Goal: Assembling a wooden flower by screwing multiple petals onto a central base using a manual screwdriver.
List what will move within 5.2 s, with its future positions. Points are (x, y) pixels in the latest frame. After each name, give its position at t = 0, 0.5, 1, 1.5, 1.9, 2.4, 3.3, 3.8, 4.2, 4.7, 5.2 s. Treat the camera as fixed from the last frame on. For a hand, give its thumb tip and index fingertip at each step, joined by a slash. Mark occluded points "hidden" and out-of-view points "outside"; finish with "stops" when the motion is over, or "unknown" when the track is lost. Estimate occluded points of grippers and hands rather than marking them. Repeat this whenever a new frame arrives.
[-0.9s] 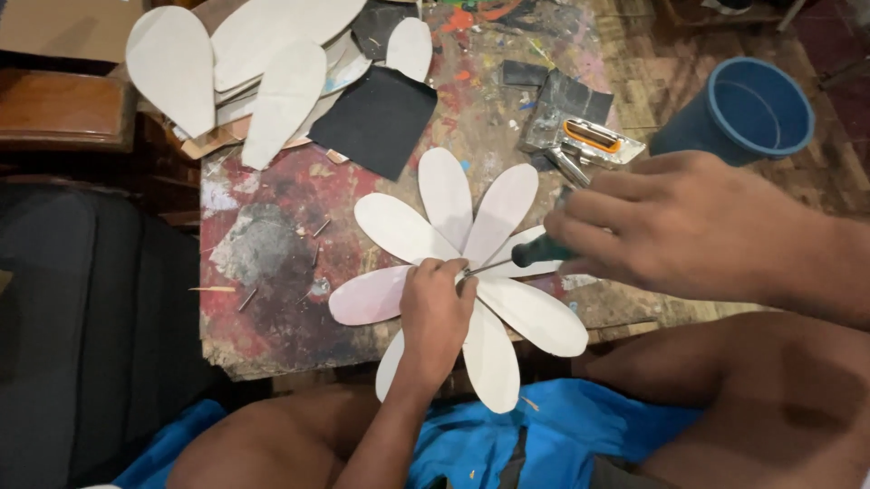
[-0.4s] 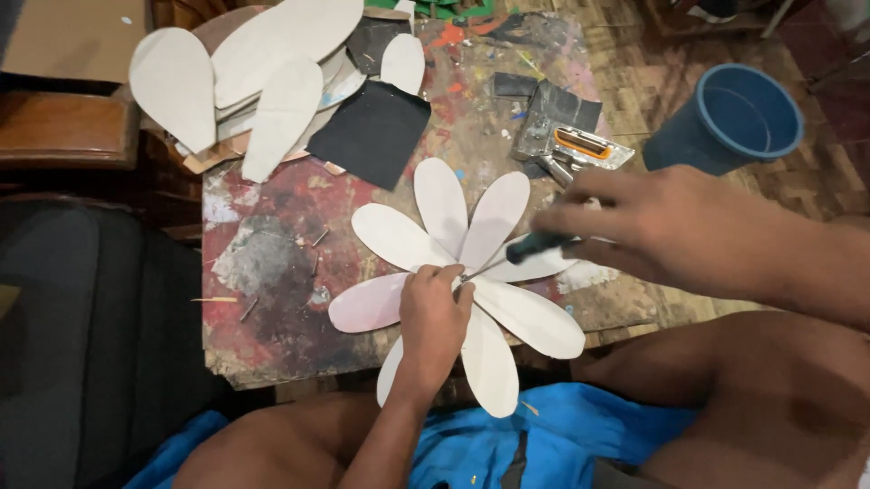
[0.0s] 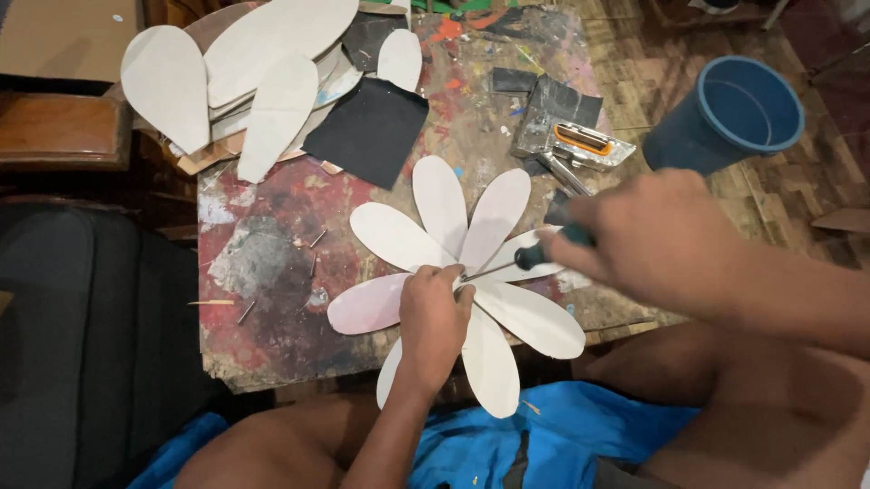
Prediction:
green-handled screwdriver: (536, 254) (528, 245) (529, 256) (520, 260) (528, 254) (533, 251) (522, 241) (526, 244) (513, 254) (529, 239) (539, 252)
right hand: (546, 243)/(602, 238) (599, 230)/(559, 219) (568, 259)/(563, 213) (527, 270)/(593, 257) (576, 242)/(525, 246) (535, 208)/(554, 236) (542, 220)/(540, 196) (537, 216)/(613, 240) (604, 242)/(536, 219) (562, 238)/(592, 233) (558, 230)/(629, 261)

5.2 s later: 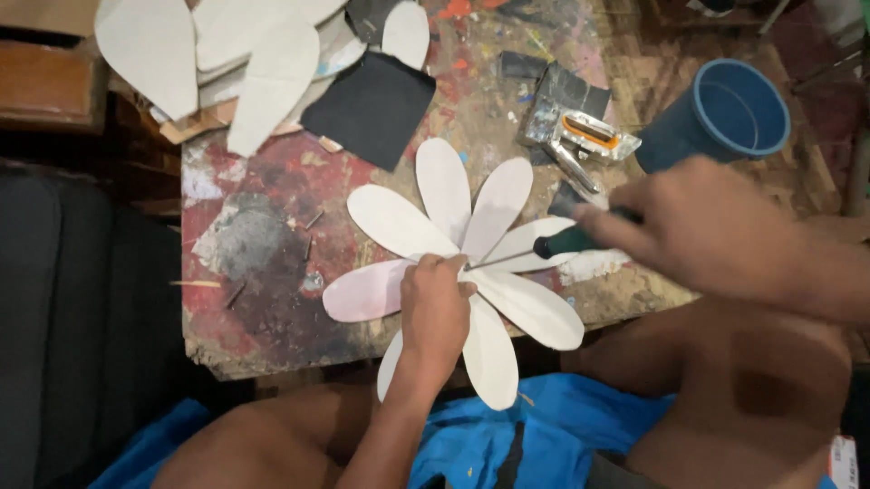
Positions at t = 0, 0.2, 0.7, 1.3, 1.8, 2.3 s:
right hand: (577, 223)/(648, 257) (596, 250)/(623, 215) (581, 219)/(646, 262) (586, 255)/(650, 245) (615, 209)/(581, 197) (568, 239)/(607, 215)

